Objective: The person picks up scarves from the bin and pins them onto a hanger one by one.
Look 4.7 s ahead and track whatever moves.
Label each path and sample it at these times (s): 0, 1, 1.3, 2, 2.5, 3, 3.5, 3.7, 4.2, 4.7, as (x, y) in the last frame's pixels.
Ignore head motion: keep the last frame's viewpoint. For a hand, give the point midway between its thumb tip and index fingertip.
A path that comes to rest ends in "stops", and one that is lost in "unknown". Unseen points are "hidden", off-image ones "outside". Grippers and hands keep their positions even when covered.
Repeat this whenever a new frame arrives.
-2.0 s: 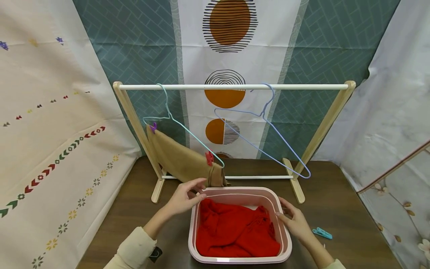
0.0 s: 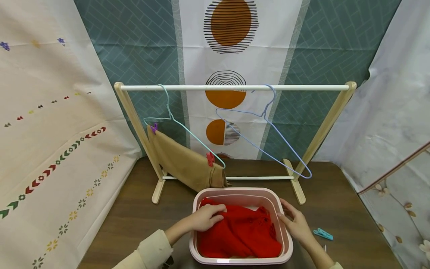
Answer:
red scarf: (239, 232) (237, 207) (234, 198) (234, 206) (240, 202) (233, 207) (231, 201) (231, 201) (226, 197) (224, 197)
left hand: (223, 218) (230, 174) (228, 158) (229, 163) (234, 177) (228, 173) (226, 157) (222, 151) (207, 140) (206, 139)
right hand: (277, 207) (277, 207) (278, 207) (278, 207) (277, 207) (277, 207) (277, 207) (278, 206) (309, 180) (296, 160)

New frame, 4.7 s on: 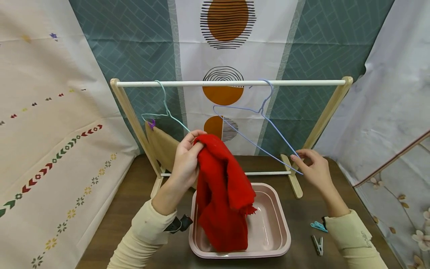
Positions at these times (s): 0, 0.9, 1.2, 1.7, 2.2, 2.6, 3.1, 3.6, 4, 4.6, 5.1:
red scarf: (223, 193) (223, 192) (221, 193) (229, 183) (231, 171) (235, 163) (244, 179) (251, 180) (255, 178) (256, 178) (262, 179)
lavender-blue wire hanger: (261, 120) (260, 121) (264, 120) (274, 121) (282, 133) (280, 134) (264, 136) (248, 155) (264, 144) (274, 137) (286, 133)
left hand: (204, 136) (216, 151) (217, 152) (215, 138) (213, 113) (212, 108) (232, 132) (248, 126) (260, 128) (238, 150) (221, 159)
right hand: (293, 155) (285, 152) (290, 152) (304, 157) (310, 175) (312, 183) (302, 190) (296, 206) (306, 198) (313, 192) (326, 190)

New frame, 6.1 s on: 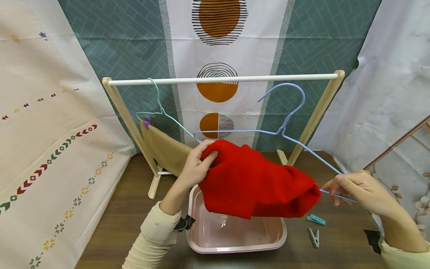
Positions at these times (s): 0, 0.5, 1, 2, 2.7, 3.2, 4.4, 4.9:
red scarf: (255, 182) (249, 178) (253, 180) (261, 169) (261, 173) (262, 175) (260, 174) (257, 175)
lavender-blue wire hanger: (280, 140) (276, 143) (265, 145) (279, 128) (277, 134) (274, 140) (272, 142) (268, 145)
left hand: (217, 150) (216, 138) (208, 137) (204, 150) (209, 168) (203, 152) (220, 132) (211, 131)
right hand: (334, 188) (307, 190) (311, 187) (325, 180) (320, 181) (321, 182) (316, 182) (310, 180)

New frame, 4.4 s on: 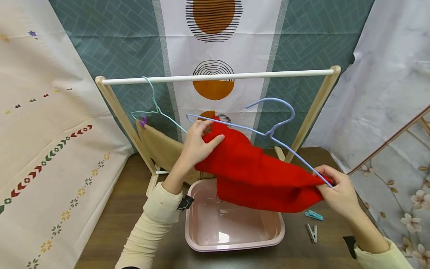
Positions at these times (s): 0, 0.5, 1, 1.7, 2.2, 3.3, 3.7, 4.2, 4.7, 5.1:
red scarf: (257, 172) (254, 172) (257, 172) (258, 186) (261, 182) (247, 169) (247, 170) (250, 169) (252, 170) (248, 166)
lavender-blue wire hanger: (269, 140) (265, 142) (266, 137) (257, 149) (254, 145) (261, 129) (268, 127) (266, 131) (266, 131) (261, 133)
left hand: (217, 131) (207, 130) (211, 131) (225, 138) (236, 168) (224, 162) (223, 183) (212, 155) (206, 149) (200, 156)
right hand: (312, 179) (307, 177) (306, 175) (303, 178) (304, 176) (300, 165) (303, 161) (306, 170) (304, 168) (303, 168)

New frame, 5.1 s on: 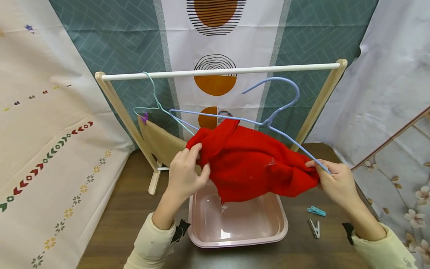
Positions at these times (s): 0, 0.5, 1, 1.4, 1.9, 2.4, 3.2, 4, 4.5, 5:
red scarf: (252, 163) (257, 165) (253, 169) (254, 161) (254, 166) (248, 161) (253, 153) (257, 157) (255, 156) (257, 165)
lavender-blue wire hanger: (265, 129) (260, 131) (261, 128) (263, 125) (264, 128) (250, 129) (266, 119) (278, 104) (269, 108) (267, 113)
left hand: (202, 154) (219, 135) (215, 173) (202, 149) (215, 150) (222, 132) (229, 123) (221, 149) (210, 162) (212, 149)
right hand: (308, 165) (307, 166) (305, 156) (306, 154) (306, 155) (290, 157) (302, 163) (318, 146) (318, 148) (324, 155)

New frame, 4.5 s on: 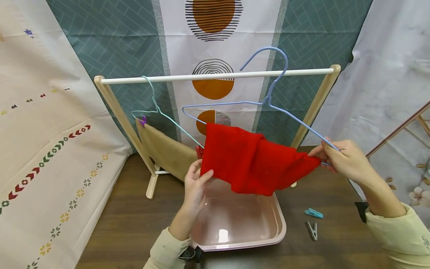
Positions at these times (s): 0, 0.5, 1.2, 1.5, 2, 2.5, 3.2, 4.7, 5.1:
red scarf: (253, 158) (255, 167) (249, 161) (246, 163) (246, 164) (251, 172) (253, 169) (264, 153) (261, 155)
lavender-blue wire hanger: (266, 111) (264, 116) (252, 120) (246, 120) (243, 114) (243, 120) (259, 121) (286, 97) (283, 98)
left hand: (208, 165) (210, 151) (272, 169) (268, 160) (280, 195) (229, 167) (204, 142) (230, 127) (229, 135)
right hand: (314, 150) (320, 156) (310, 158) (303, 159) (294, 156) (292, 153) (306, 160) (315, 146) (319, 143)

